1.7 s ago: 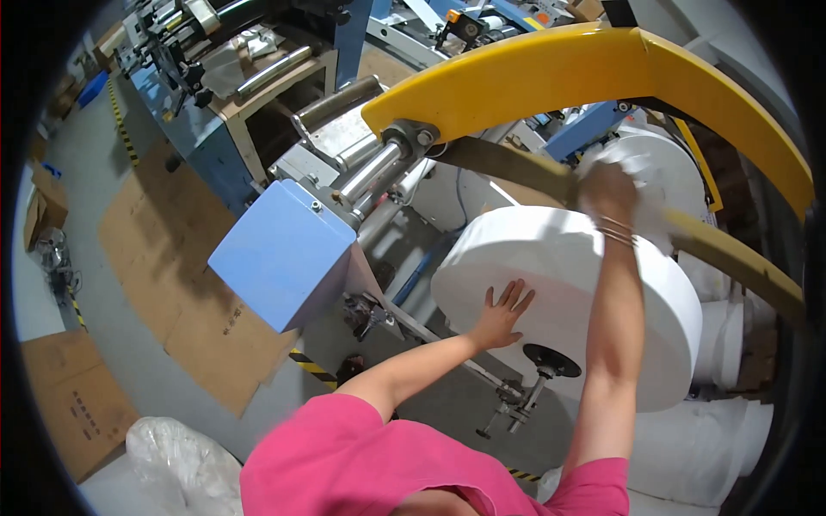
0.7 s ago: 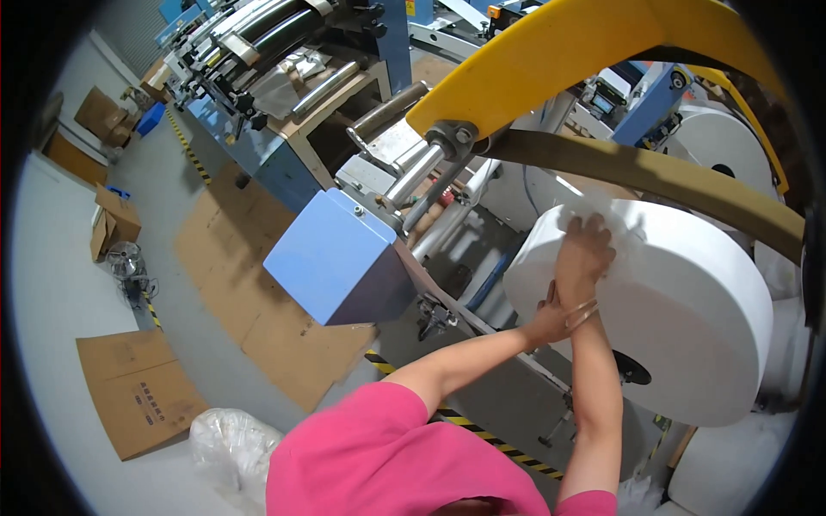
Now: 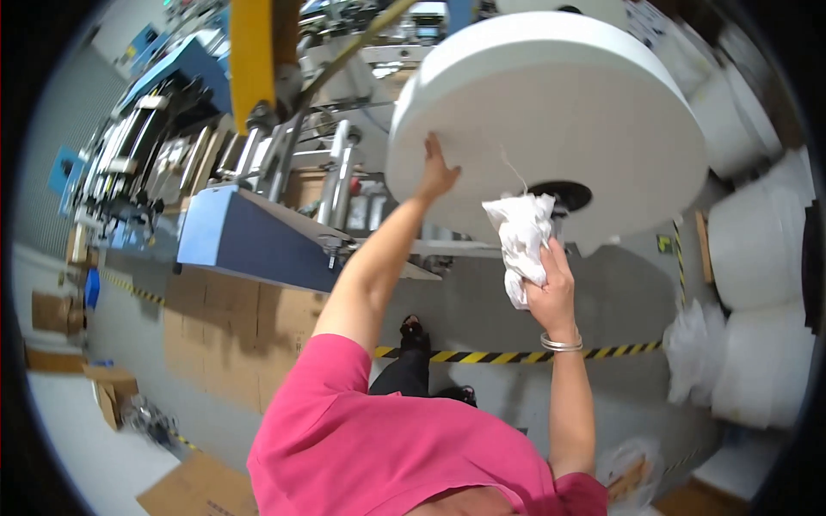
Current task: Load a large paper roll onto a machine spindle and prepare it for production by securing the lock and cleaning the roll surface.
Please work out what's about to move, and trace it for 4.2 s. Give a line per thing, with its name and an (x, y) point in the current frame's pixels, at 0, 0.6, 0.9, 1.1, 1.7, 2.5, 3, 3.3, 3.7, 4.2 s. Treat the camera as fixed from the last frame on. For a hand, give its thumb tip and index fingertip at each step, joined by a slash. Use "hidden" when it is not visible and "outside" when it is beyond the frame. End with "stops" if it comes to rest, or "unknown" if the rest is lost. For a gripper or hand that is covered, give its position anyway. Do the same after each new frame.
large white paper roll: (547, 135) (559, 165) stops
crumpled white paper wad: (521, 243) (569, 486) outside outside hidden hidden hidden hidden hidden hidden
crumpled clear plastic wrap: (694, 351) (694, 351) (694, 351) (694, 351) (694, 351) (694, 351) (694, 351) (655, 345) (690, 306) (718, 216)
left hand: (459, 167)/(430, 134) (537, 405)/(542, 397) (510, 466)/(512, 460) (534, 420)/(533, 410) (454, 379)/(450, 378) (660, 325)/(652, 324) (668, 360)/(661, 361) (674, 362)/(668, 364) (693, 331)/(687, 331) (704, 229)/(688, 218)
right hand: (532, 276)/(537, 243) (562, 491)/(569, 494) outside outside (569, 483)/(569, 484) (678, 388)/(680, 392) (679, 339)/(688, 342) (662, 359)/(665, 355) (688, 319)/(685, 320) (715, 241)/(713, 239)

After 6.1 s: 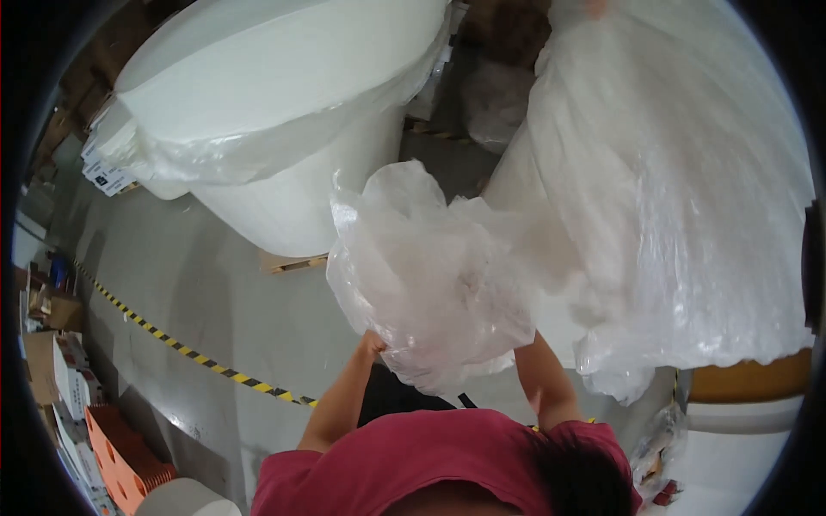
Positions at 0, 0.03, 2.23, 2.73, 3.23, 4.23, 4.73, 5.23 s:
crumpled clear plastic wrap: (432, 277) (433, 271) (465, 147) hidden hidden hidden hidden hidden
left hand: (397, 324)/(400, 308) (397, 314)/(400, 298) (348, 229)/(345, 207) (374, 220)/(357, 199) (450, 432)/(465, 419) outside outside outside
right hand: (474, 303)/(482, 280) (477, 299)/(484, 276) (384, 305)/(390, 303) (358, 364)/(360, 369) (351, 415)/(350, 418) outside outside outside

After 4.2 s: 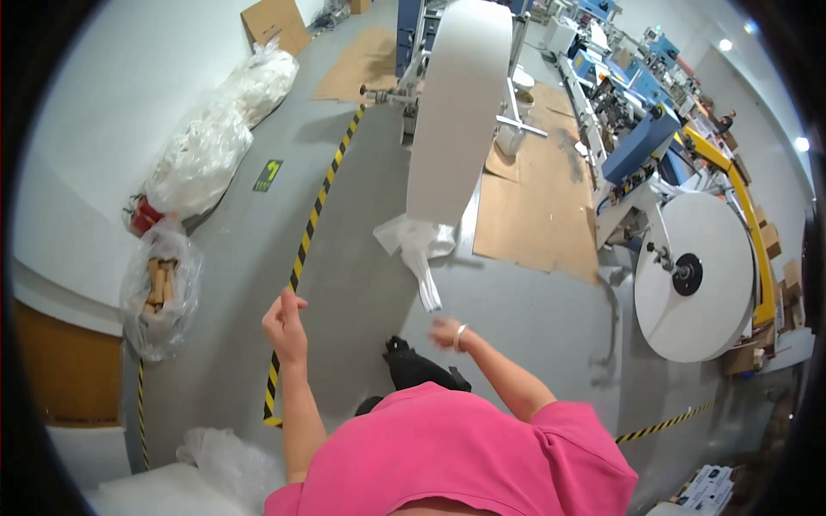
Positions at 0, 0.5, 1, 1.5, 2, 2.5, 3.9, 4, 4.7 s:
large white paper roll: (458, 114) (463, 108) (461, 119) (458, 89) (475, 104) (451, 60) (471, 77) (470, 78) (459, 44)
left hand: (291, 294)/(297, 302) (225, 272)/(222, 277) (226, 150)/(225, 152) (303, 99)/(303, 99) (316, 79)/(317, 79) (372, 51)/(375, 51) (417, 43)/(418, 51) (419, 44)/(420, 52) (432, 55)/(432, 61)
right hand: (426, 336)/(430, 330) (444, 58)/(484, 40) (471, 81)/(494, 63) (464, 80)/(482, 58) (468, 113)/(488, 91) (437, 39)/(448, 35) (466, 35)/(494, 15) (464, 34)/(492, 13) (462, 27)/(478, 16)

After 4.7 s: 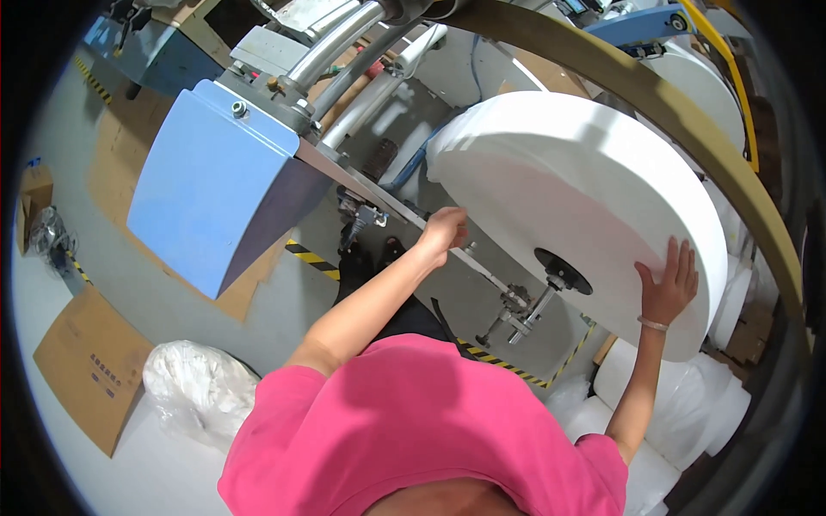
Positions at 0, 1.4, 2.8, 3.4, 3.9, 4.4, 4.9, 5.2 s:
large white paper roll: (581, 219) (579, 203) (589, 230) (604, 229) (599, 224) (612, 231) (626, 248) (587, 220)
left hand: (463, 209)/(466, 212) (454, 154)/(452, 152) (375, 42)/(388, 36) (377, 62)/(387, 51) (395, 65)/(405, 55) (378, 58)/(399, 54) (384, 60)/(397, 57) (426, 139)/(431, 135)
right hand: (642, 262)/(676, 239) (682, 346)/(714, 337) (681, 342)/(708, 337) (674, 342)/(702, 339) (580, 211)/(592, 213) (479, 53)/(476, 60) (464, 87)/(473, 80) (547, 110)/(538, 123)

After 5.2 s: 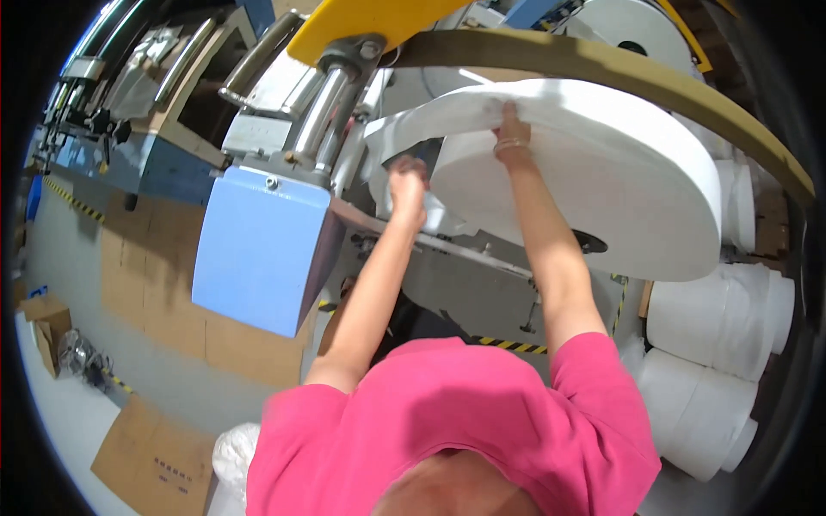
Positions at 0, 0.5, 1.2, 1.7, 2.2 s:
left hand: (416, 163)/(419, 158) (334, 323)/(335, 320) (338, 315)/(336, 311) (383, 275)/(378, 273) (383, 271)/(381, 274)
right hand: (506, 101)/(504, 115) (483, 110)/(481, 120) (473, 107)/(463, 131) (459, 116)/(463, 126) (475, 118)/(463, 133)

